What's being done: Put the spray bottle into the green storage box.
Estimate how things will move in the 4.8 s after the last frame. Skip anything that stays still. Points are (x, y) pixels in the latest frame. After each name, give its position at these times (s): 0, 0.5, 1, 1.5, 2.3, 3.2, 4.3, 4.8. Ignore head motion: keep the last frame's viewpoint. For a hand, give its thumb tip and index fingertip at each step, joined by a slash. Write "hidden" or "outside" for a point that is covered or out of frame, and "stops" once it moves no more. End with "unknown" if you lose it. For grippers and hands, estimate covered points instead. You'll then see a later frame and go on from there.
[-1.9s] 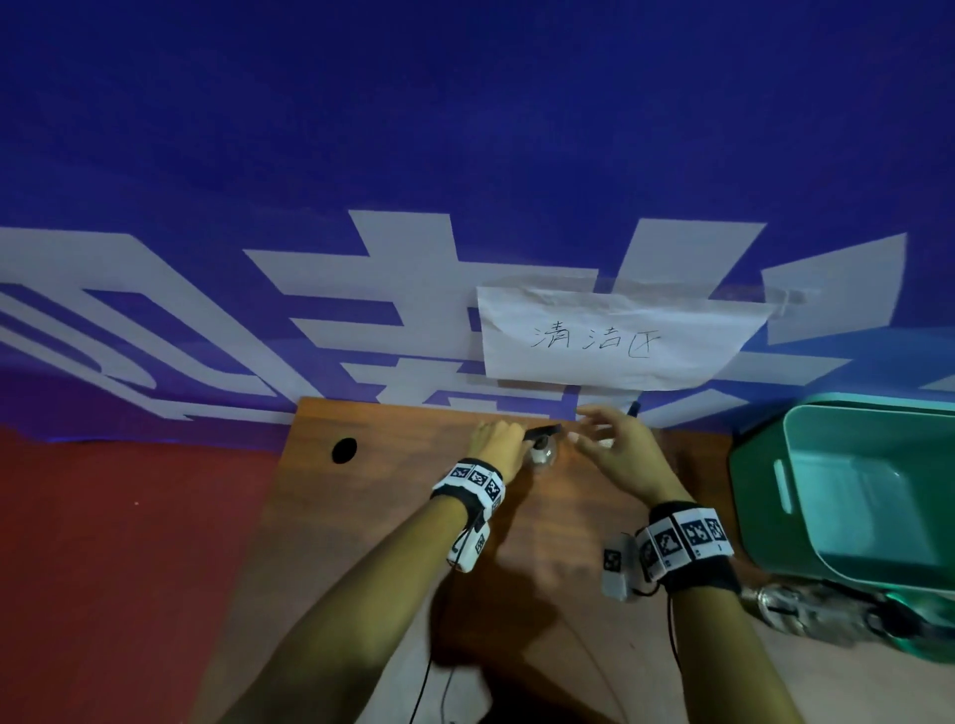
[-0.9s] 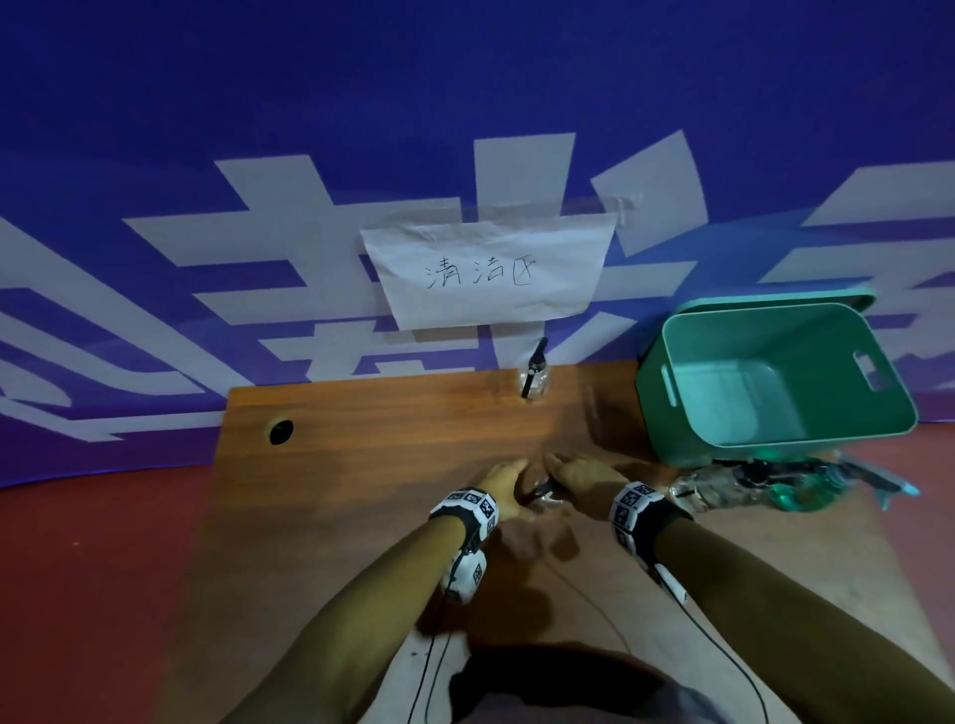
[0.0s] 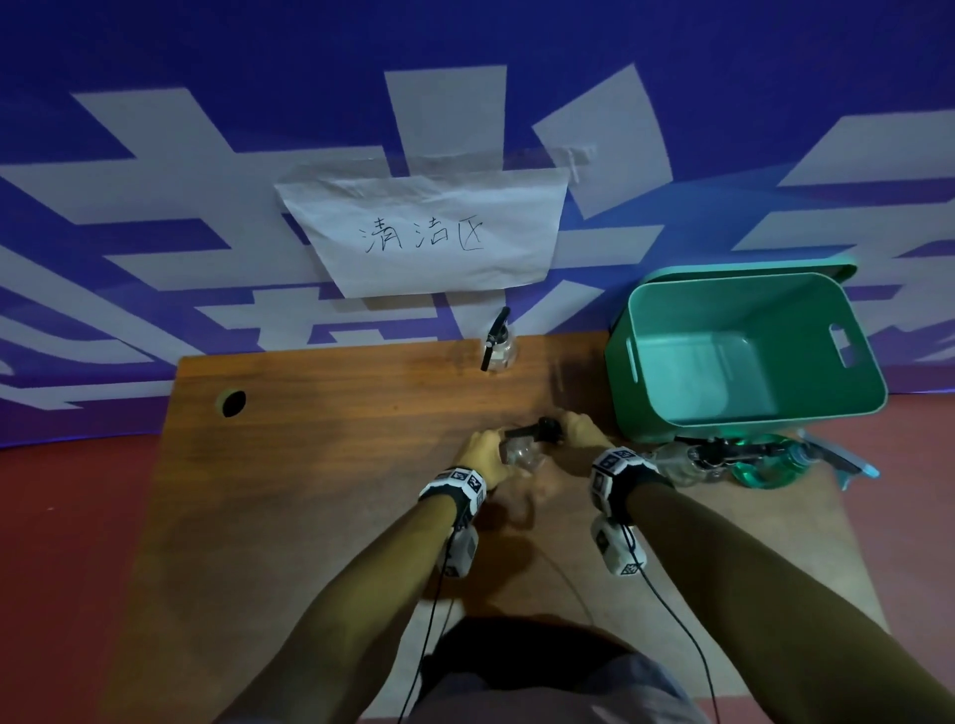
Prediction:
small clear spray bottle with black trigger: (525, 445) (526, 442) (512, 449) (500, 464) stops
small clear spray bottle with black trigger: (498, 345) (498, 345) (498, 345) (498, 345) (500, 349) (523, 386) (539, 495) (554, 506)
left hand: (527, 475)/(517, 442) (533, 475)/(519, 442) (516, 486)/(513, 458) (479, 467)/(482, 453) (438, 425)/(444, 401) (437, 418)/(443, 395) (560, 556)/(541, 488) (574, 521)/(561, 524)
right hand: (539, 446)/(545, 425) (541, 440)/(547, 422) (533, 446)/(531, 434) (501, 466)/(511, 461) (505, 355)/(493, 308) (523, 385)/(533, 370) (565, 530)/(593, 523) (579, 527)/(588, 514)

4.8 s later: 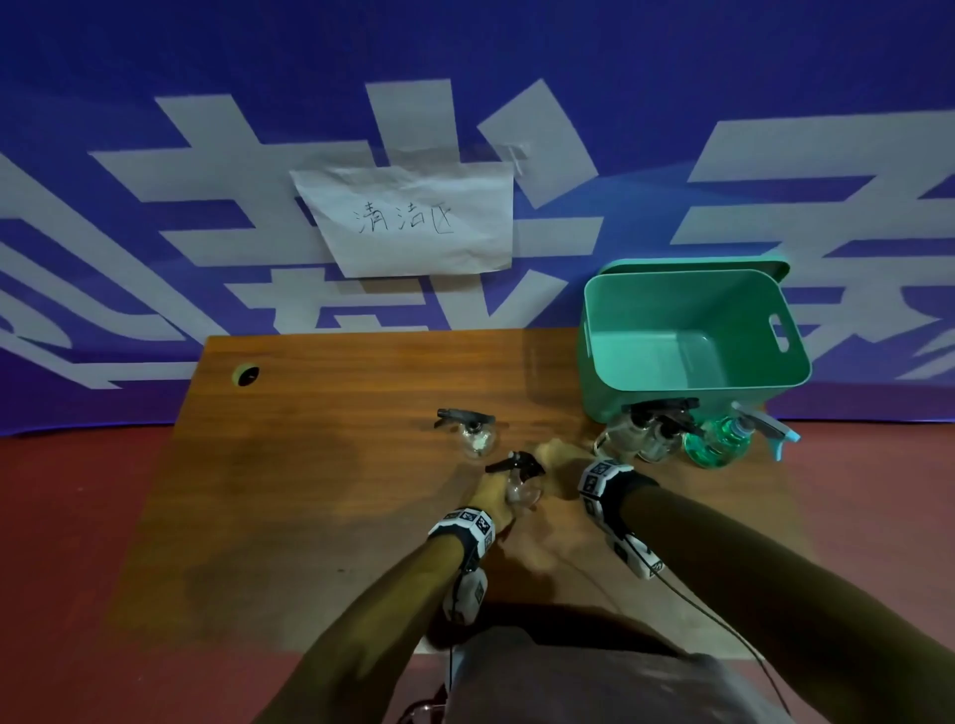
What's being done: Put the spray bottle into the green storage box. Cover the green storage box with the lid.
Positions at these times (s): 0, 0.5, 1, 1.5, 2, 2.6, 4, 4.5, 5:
small clear spray bottle with black trigger: (473, 430) (473, 430) (473, 430) (473, 430) (473, 430) (473, 430) (475, 440) (513, 375) (590, 358)
small clear spray bottle with black trigger: (522, 479) (535, 467) (535, 460) (537, 464) (533, 464) (541, 458) (546, 435) (555, 360) (656, 322)
left hand: (531, 482)/(522, 487) (548, 478)/(543, 475) (546, 500)/(534, 467) (550, 500)/(532, 466) (535, 497)/(527, 478) (542, 496)/(526, 451) (478, 445)/(473, 419) (516, 377)/(515, 367) (603, 347)/(594, 339)
right hand: (532, 481)/(542, 472) (544, 464)/(558, 463) (553, 463)/(562, 456) (550, 470)/(556, 468) (539, 471)/(552, 467) (543, 455)/(551, 452) (547, 441)/(555, 434) (552, 357)/(562, 356) (670, 317)/(677, 320)

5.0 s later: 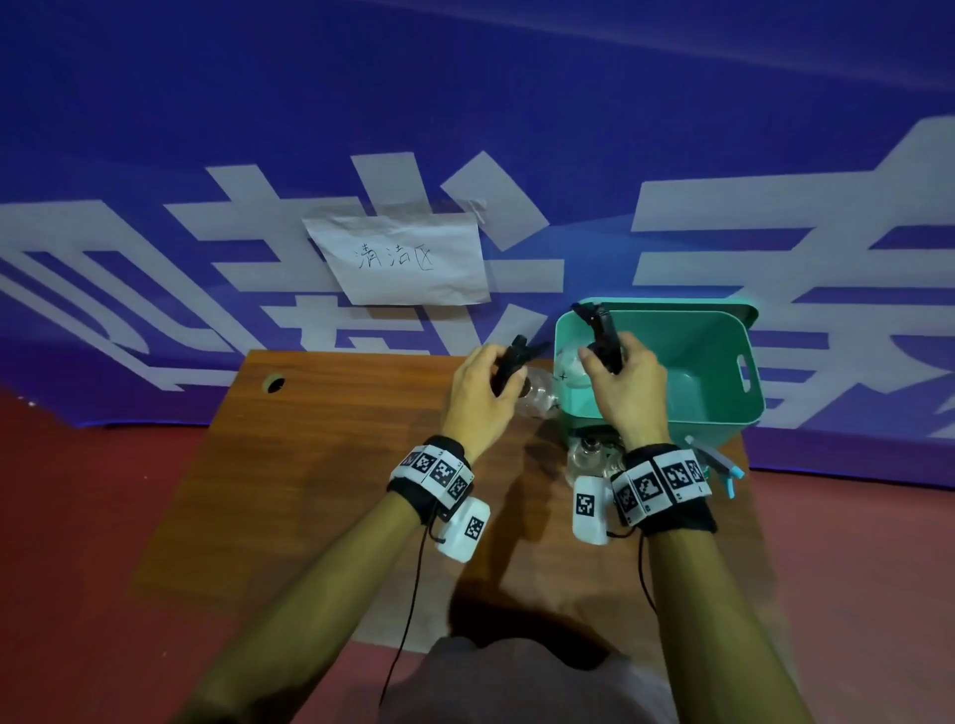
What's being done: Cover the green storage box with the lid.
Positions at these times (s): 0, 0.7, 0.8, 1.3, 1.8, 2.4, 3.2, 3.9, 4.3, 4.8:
small clear spray bottle with black trigger: (527, 381) (577, 356) (580, 354) (600, 363) (614, 395) (600, 411) (601, 400) (604, 394) (596, 390) (610, 371)
small clear spray bottle with black trigger: (586, 352) (674, 364) (688, 372) (712, 370) (658, 399) (633, 417) (631, 409) (623, 407) stops
left hand: (522, 369)/(516, 363) (568, 344)/(565, 335) (572, 343)/(569, 334) (593, 354)/(591, 344) (600, 392)/(605, 383) (585, 412)/(593, 404) (597, 403)/(594, 386) (601, 404)/(590, 405) (593, 400)/(587, 401) (604, 389)/(585, 382)
right hand: (584, 347)/(596, 350) (683, 365)/(686, 375) (700, 373)/(703, 378) (735, 364)/(726, 373) (674, 390)/(672, 389) (642, 413)/(645, 419) (630, 401)/(641, 411) (624, 404)/(632, 403) stops

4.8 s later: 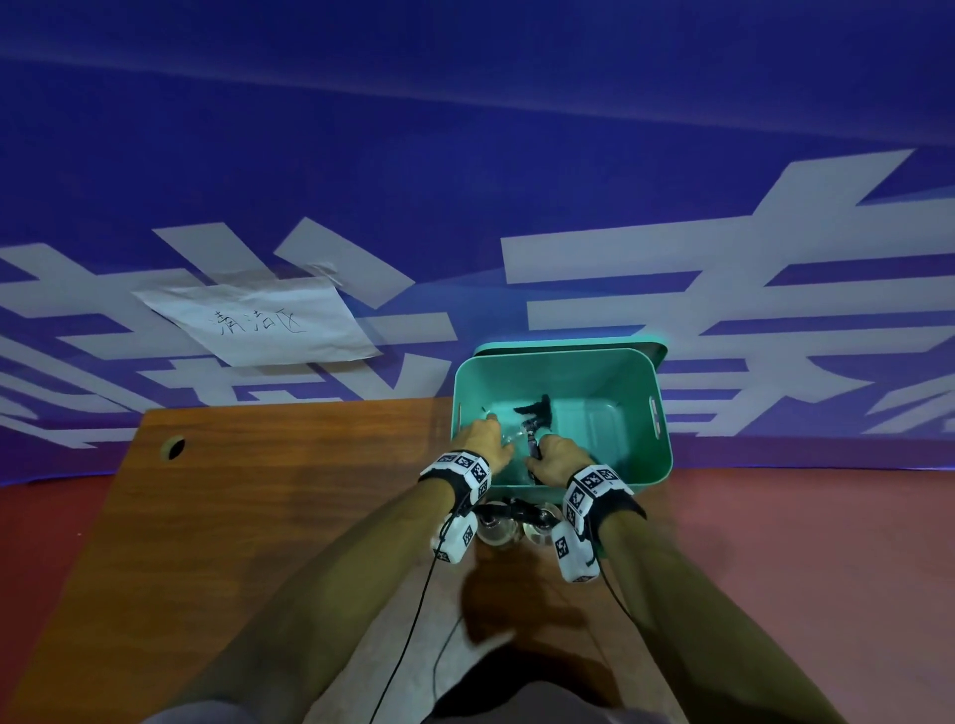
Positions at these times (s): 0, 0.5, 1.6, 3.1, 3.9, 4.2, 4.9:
small clear spray bottle with black trigger: (516, 424) (535, 433) (536, 431) (557, 414) (571, 442) (580, 449) (581, 457)
left hand: (512, 444)/(493, 435) (505, 461)/(495, 464) (453, 435)/(464, 417) (463, 450)/(479, 410) (468, 449)/(478, 415) (456, 452)/(477, 415) (468, 452)/(479, 419)
right hand: (529, 460)/(541, 461) (530, 461)/(546, 467) (554, 434)/(537, 400) (554, 401)/(566, 405) (565, 437)/(574, 419) (574, 447)/(583, 429) (575, 386)/(595, 386)

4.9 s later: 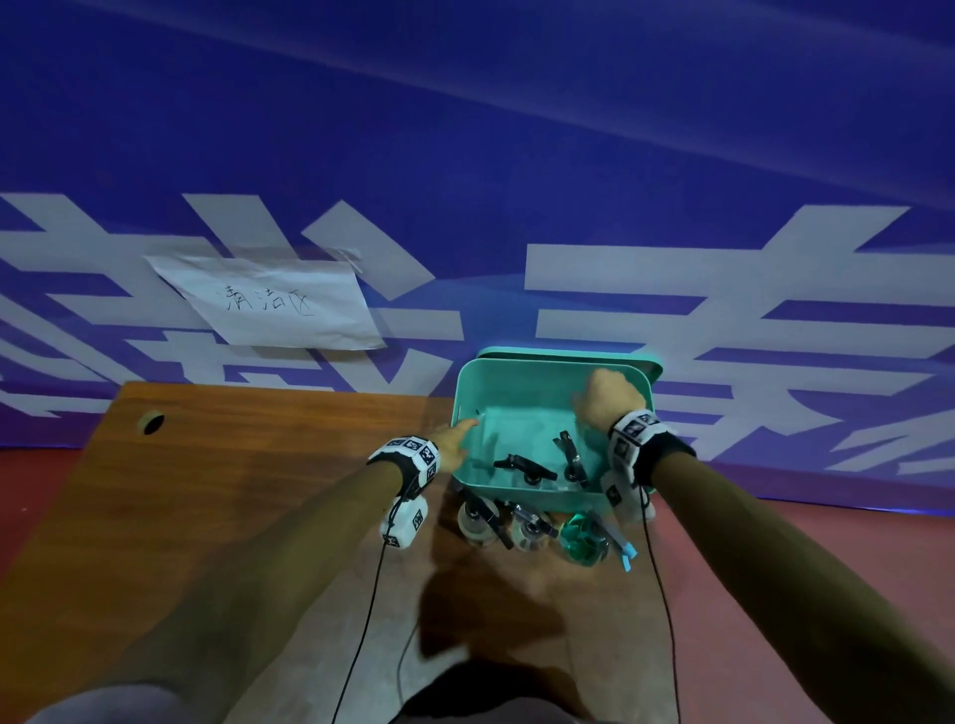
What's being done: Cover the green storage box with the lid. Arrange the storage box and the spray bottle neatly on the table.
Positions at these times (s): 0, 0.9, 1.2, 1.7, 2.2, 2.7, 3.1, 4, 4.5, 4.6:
green storage box lid: (570, 355) (574, 349) (577, 333) (576, 330) (558, 399) (558, 404) (561, 411) (554, 415) stops
left hand: (463, 451)/(476, 421) (479, 386)/(479, 390) (472, 338)/(475, 361) (458, 323)/(472, 340) (465, 429)/(453, 422) (460, 457)/(449, 431) (463, 466)/(454, 438) (461, 464)/(453, 434) (465, 462)/(450, 446) (461, 449)/(448, 443)
right hand: (574, 396)/(593, 398) (609, 341)/(611, 346) (626, 310)/(626, 317) (657, 315)/(692, 334) (653, 433)/(657, 462) (663, 457)/(669, 458) (666, 459)/(676, 462) (657, 453)/(665, 464) (649, 450)/(659, 458) (649, 451)/(659, 457)

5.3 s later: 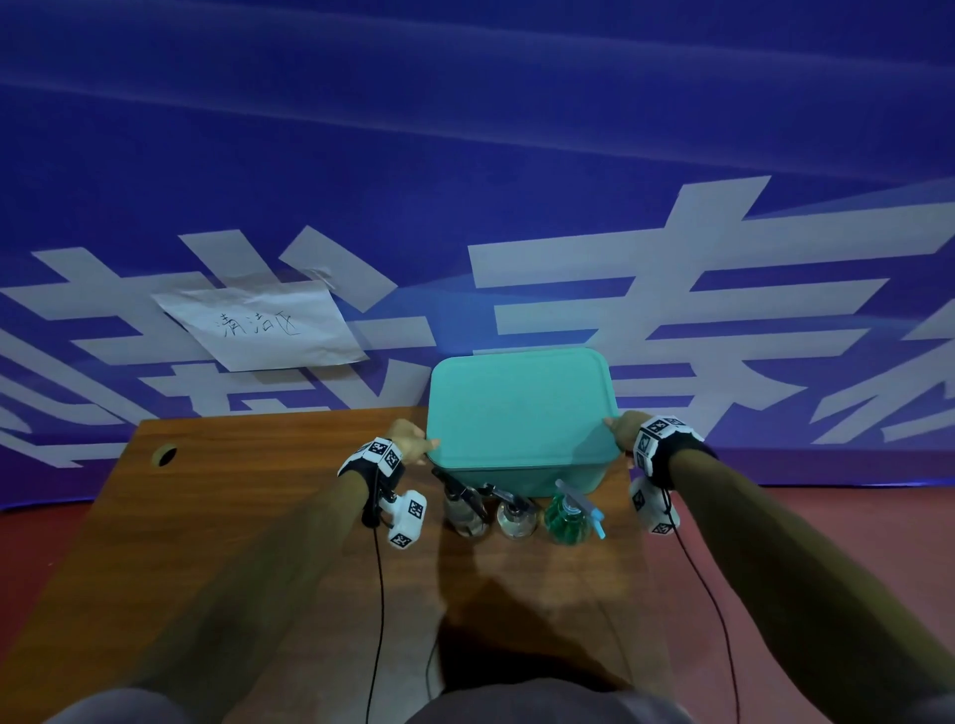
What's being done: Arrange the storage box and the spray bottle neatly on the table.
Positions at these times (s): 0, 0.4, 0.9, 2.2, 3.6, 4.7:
tall clear spray bottle with black trigger: (464, 509) (464, 509) (464, 509) (464, 509) (387, 510) (267, 413)
round clear spray bottle with black trigger: (516, 514) (516, 514) (516, 514) (516, 514) (447, 520) (332, 420)
left hand: (437, 444)/(429, 453) (435, 444)/(426, 446) (447, 400)/(436, 403) (459, 416)/(451, 418) (363, 489)/(354, 493) (235, 383)/(229, 389)
right hand: (605, 417)/(619, 437) (602, 418)/(617, 429) (594, 383)/(612, 375) (556, 378)/(599, 357) (444, 516)/(433, 486) (313, 403)/(316, 394)

